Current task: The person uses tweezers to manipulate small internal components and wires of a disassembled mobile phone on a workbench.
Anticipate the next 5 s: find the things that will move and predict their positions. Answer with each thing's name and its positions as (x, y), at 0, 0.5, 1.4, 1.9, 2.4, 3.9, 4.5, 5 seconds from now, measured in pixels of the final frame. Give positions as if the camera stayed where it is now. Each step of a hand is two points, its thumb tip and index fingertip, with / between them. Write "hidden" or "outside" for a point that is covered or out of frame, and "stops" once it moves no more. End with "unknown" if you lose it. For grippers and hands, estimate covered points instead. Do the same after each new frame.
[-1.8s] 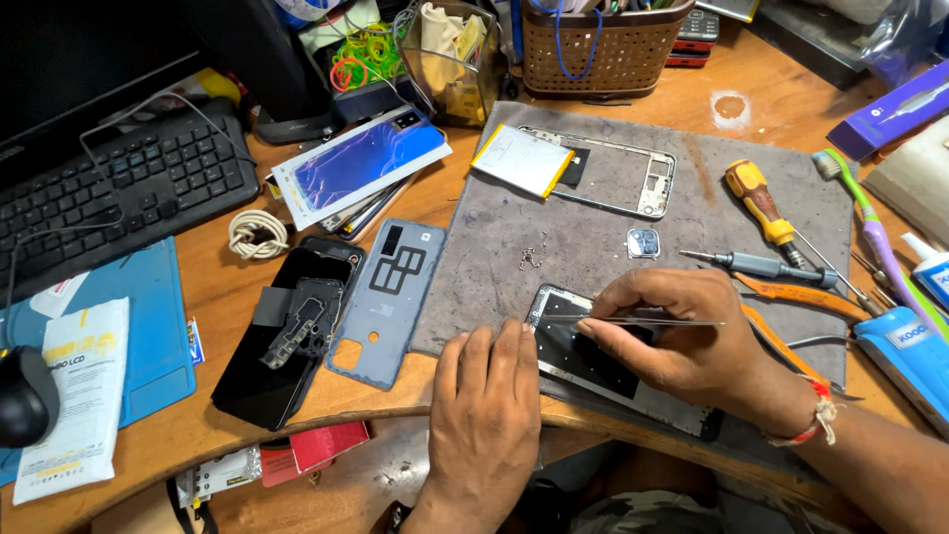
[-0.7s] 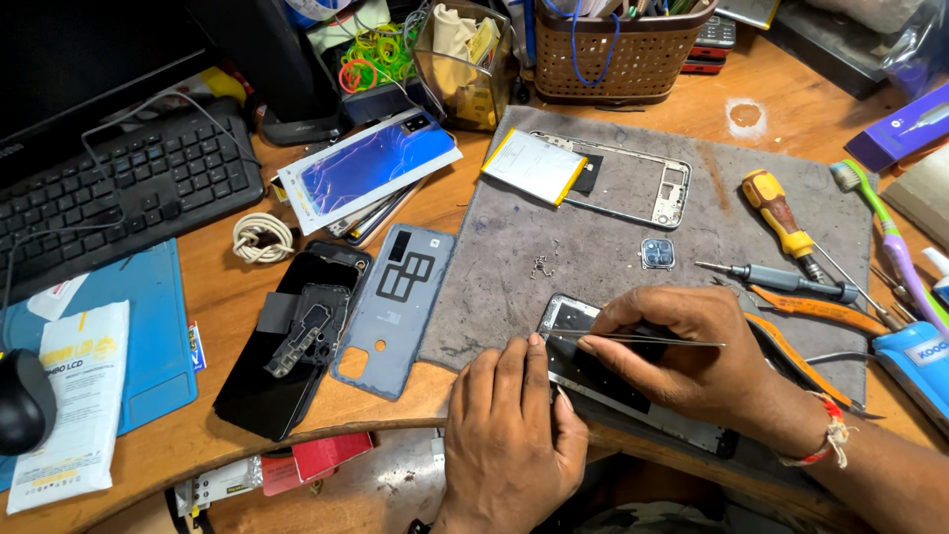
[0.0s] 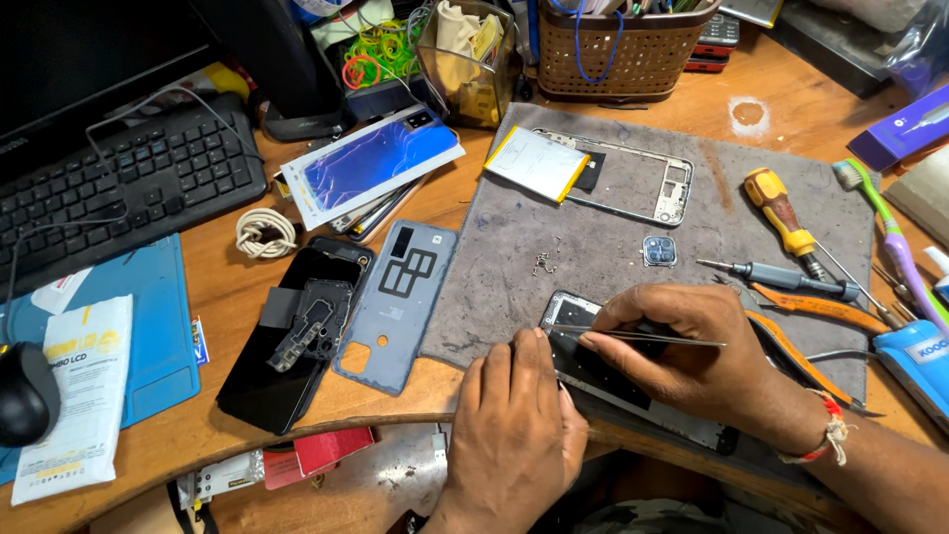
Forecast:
metal tweezers: (639, 338) (706, 281) outside hidden hidden (751, 505) (706, 330) (676, 327)
left hand: (565, 401)/(532, 334) (566, 395)/(536, 333) (563, 402)/(535, 346) (569, 458)/(527, 382) outside (364, 396)/(348, 349) (587, 367)/(573, 326) (596, 370)/(575, 311)
right hand: (594, 346)/(607, 331) (652, 279)/(665, 267) outside outside (765, 403)/(770, 399) (721, 510)/(716, 484) (653, 330)/(651, 312) (627, 323)/(631, 309)

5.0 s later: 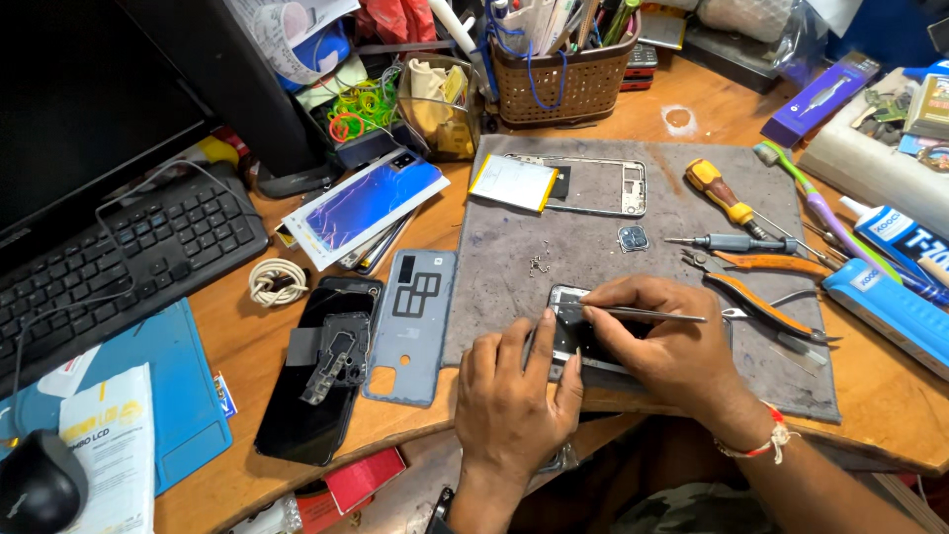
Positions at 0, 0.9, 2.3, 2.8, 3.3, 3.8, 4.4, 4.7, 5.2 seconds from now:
metal tweezers: (635, 311) (628, 310) hidden outside hidden hidden hidden hidden (856, 383)
left hand: (574, 362)/(547, 312) (569, 362)/(541, 313) (573, 360)/(548, 312) (593, 376)/(562, 323) (586, 375)/(559, 327) (584, 371)/(547, 322) (585, 376)/(544, 326) (581, 377)/(540, 328) (574, 379)/(541, 339)
right hand: (593, 315)/(595, 303) (588, 316)/(588, 301) (848, 239)/(837, 237) outside unknown

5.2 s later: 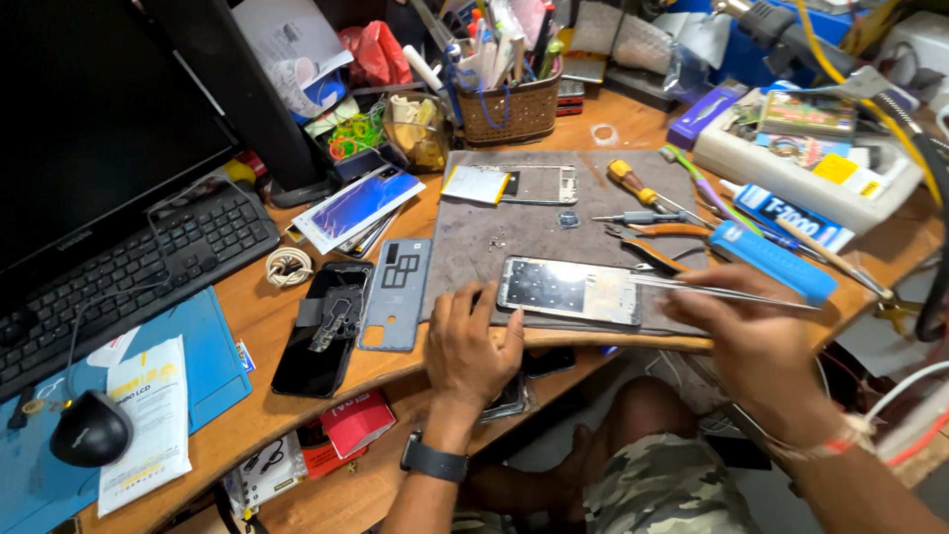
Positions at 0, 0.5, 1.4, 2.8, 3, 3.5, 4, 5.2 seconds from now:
metal tweezers: (724, 294) (566, 269) (566, 272) (545, 224) (540, 212) (528, 224) stops
left hand: (520, 314)/(493, 285) (517, 308)/(491, 281) (518, 310)/(490, 283) (494, 307)/(485, 285) (487, 306)/(482, 285) (483, 304)/(481, 288) (483, 306)/(480, 290) (498, 308)/(490, 284)
right hand: (694, 300)/(689, 286) (536, 279)/(534, 272) (534, 281)/(532, 271) (547, 240)/(536, 233) (536, 234)/(525, 230) (525, 249)/(514, 246) stops

